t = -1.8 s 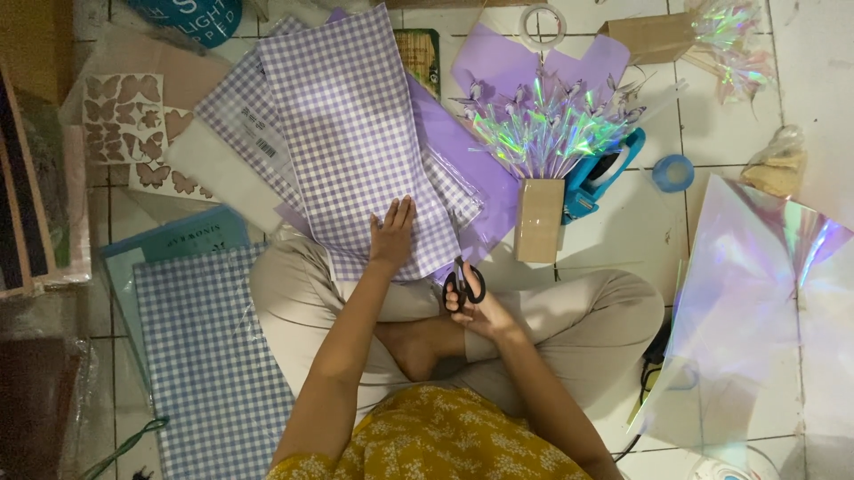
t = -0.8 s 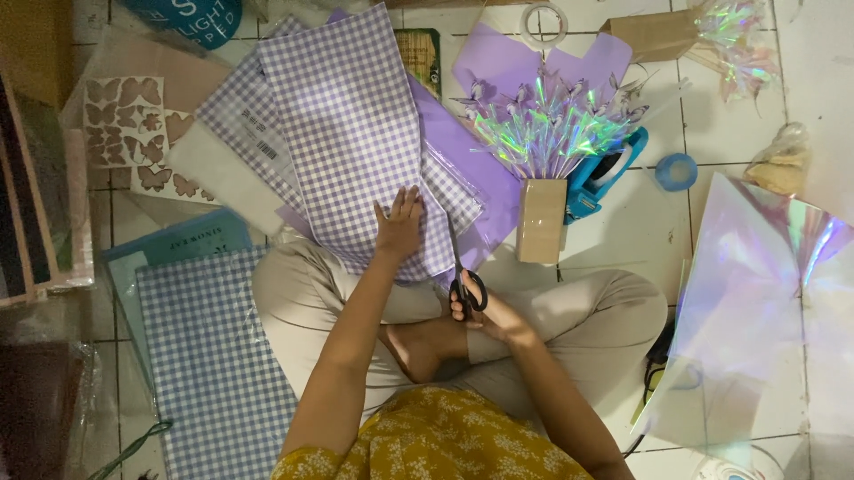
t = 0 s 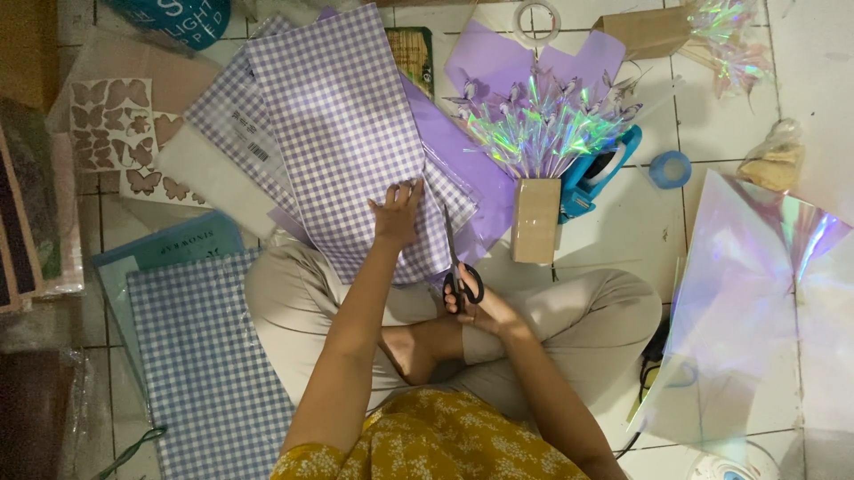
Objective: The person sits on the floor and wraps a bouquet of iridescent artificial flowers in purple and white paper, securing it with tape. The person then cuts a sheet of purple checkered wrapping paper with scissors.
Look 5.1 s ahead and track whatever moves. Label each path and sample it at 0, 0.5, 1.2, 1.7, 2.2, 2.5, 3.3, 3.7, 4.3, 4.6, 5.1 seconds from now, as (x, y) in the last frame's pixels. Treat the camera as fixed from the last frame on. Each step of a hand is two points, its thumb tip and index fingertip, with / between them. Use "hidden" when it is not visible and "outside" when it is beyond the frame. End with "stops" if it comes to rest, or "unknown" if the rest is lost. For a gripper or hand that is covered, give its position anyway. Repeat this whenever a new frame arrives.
black-handled scissors: (455, 267) (457, 266) (457, 264) (459, 263) (459, 266) (458, 255) (456, 254) (454, 249) (452, 241) stops
left hand: (405, 233)/(419, 187) (413, 219)/(423, 184) (404, 214)/(410, 183) (405, 215)/(412, 182) (415, 205)/(412, 182) (432, 221)/(412, 182) (437, 234)/(413, 182) (437, 236)/(413, 182) unknown
right hand: (455, 263)/(446, 292) (459, 262)/(445, 291) (465, 258)/(446, 286) (463, 256)/(448, 282) (464, 257)/(449, 286) (463, 251)/(446, 279) (462, 250)/(445, 276) (460, 244)/(445, 272) (456, 235)/(442, 263) stops

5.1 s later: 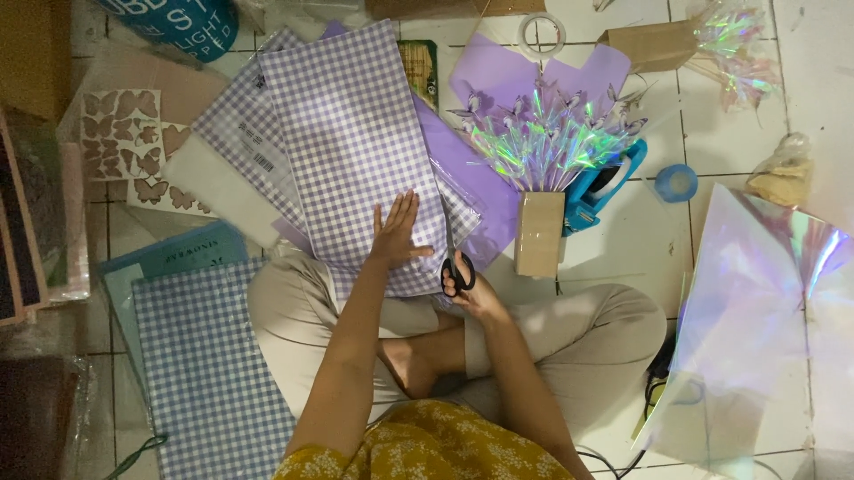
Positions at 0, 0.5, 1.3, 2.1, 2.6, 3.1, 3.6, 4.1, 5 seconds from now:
purple checkered wrapping paper sheet: (354, 163) (359, 171) (358, 172) (360, 169) (359, 169) (359, 169) (362, 183) stops
left hand: (442, 251)/(418, 196) (412, 221)/(417, 196) (418, 221)/(428, 188) (422, 222)/(425, 188) (419, 218)/(424, 188) (417, 218)/(424, 187) (420, 227)/(424, 197) stops

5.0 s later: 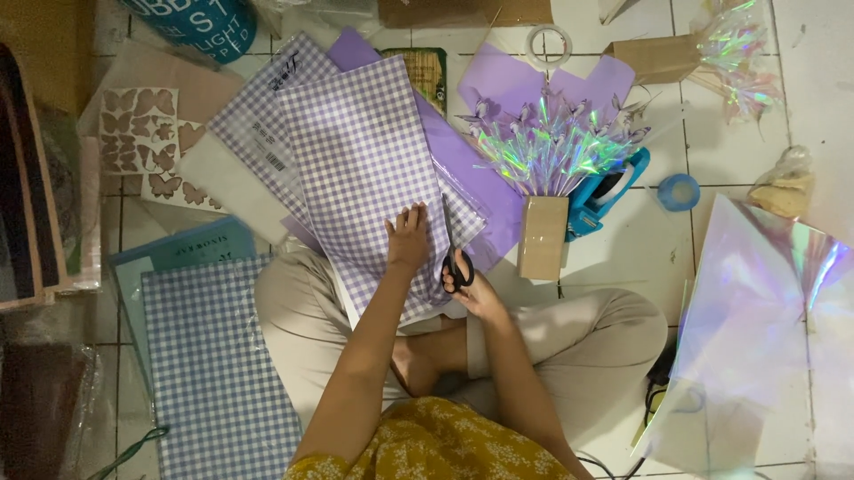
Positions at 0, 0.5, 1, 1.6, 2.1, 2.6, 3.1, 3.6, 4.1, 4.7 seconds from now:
purple checkered wrapping paper sheet: (370, 193) (372, 196) (369, 190) (369, 192) (369, 193) (380, 208) stops
left hand: (422, 237)/(423, 207) (426, 238)/(427, 202) (418, 224)/(427, 194) (421, 225)/(428, 194) (418, 226)/(428, 194) (428, 233)/(436, 203) (427, 232)/(430, 204) (426, 230)/(431, 201) (425, 234)/(434, 195) (420, 229)/(436, 194)

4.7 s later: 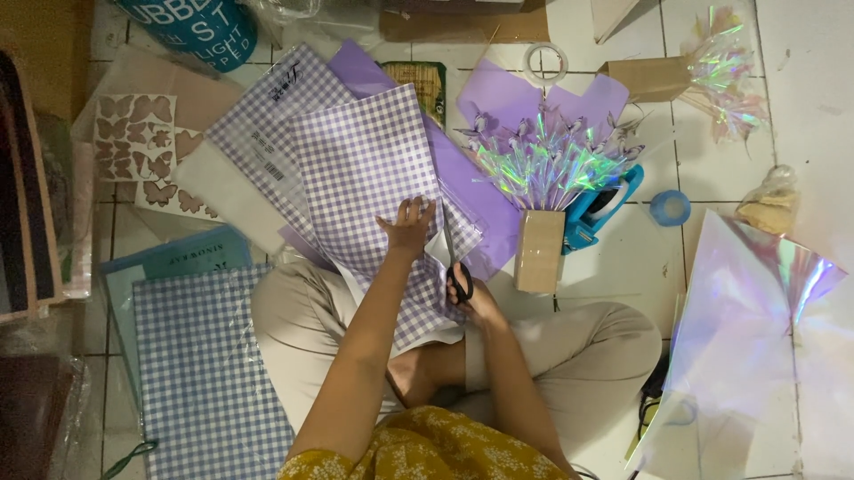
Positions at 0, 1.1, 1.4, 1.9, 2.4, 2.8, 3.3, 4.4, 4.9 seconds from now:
purple checkered wrapping paper sheet: (376, 219) (376, 223) (378, 223) (378, 226) (381, 226) (379, 225) (380, 225) (383, 255) (385, 259)
black-handled scissors: (452, 261) (454, 255) (453, 251) (452, 246) (472, 259) (485, 248) stops
left hand: (417, 242)/(433, 207) (421, 251)/(430, 206) (422, 251)/(425, 203) (421, 251)/(424, 203) (427, 252)/(425, 202) (427, 252)/(424, 203) (426, 252)/(424, 204) (421, 244)/(423, 226) (429, 250)/(427, 225)
right hand: (455, 262)/(448, 284) (455, 254)/(447, 277) (452, 250)/(447, 273) (451, 244)/(446, 267) (473, 271)/(474, 278) (443, 270)/(456, 259) (446, 283)/(455, 290) (450, 323)/(464, 276) (442, 289)/(449, 263)

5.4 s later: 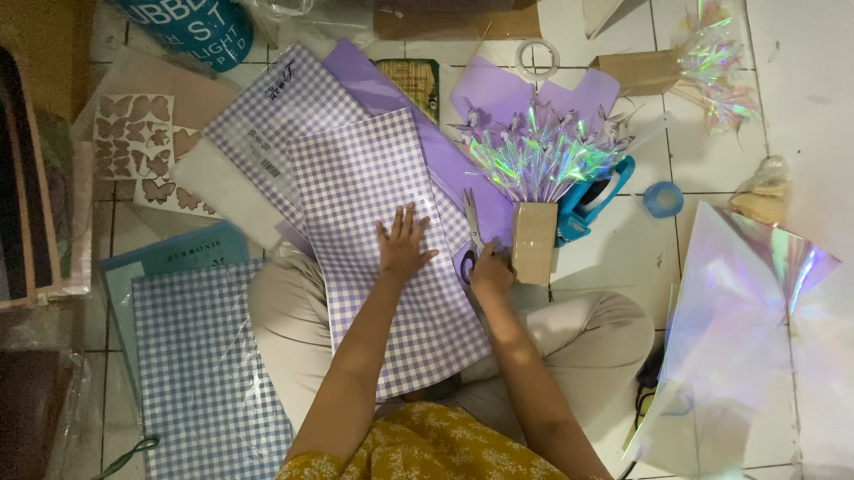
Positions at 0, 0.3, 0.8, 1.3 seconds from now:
black-handled scissors: (476, 240) (480, 240) (477, 281) (473, 277)
right hand: (472, 268)/(493, 244) (477, 265)/(493, 253) (464, 279)/(469, 298) (463, 271)/(469, 294)

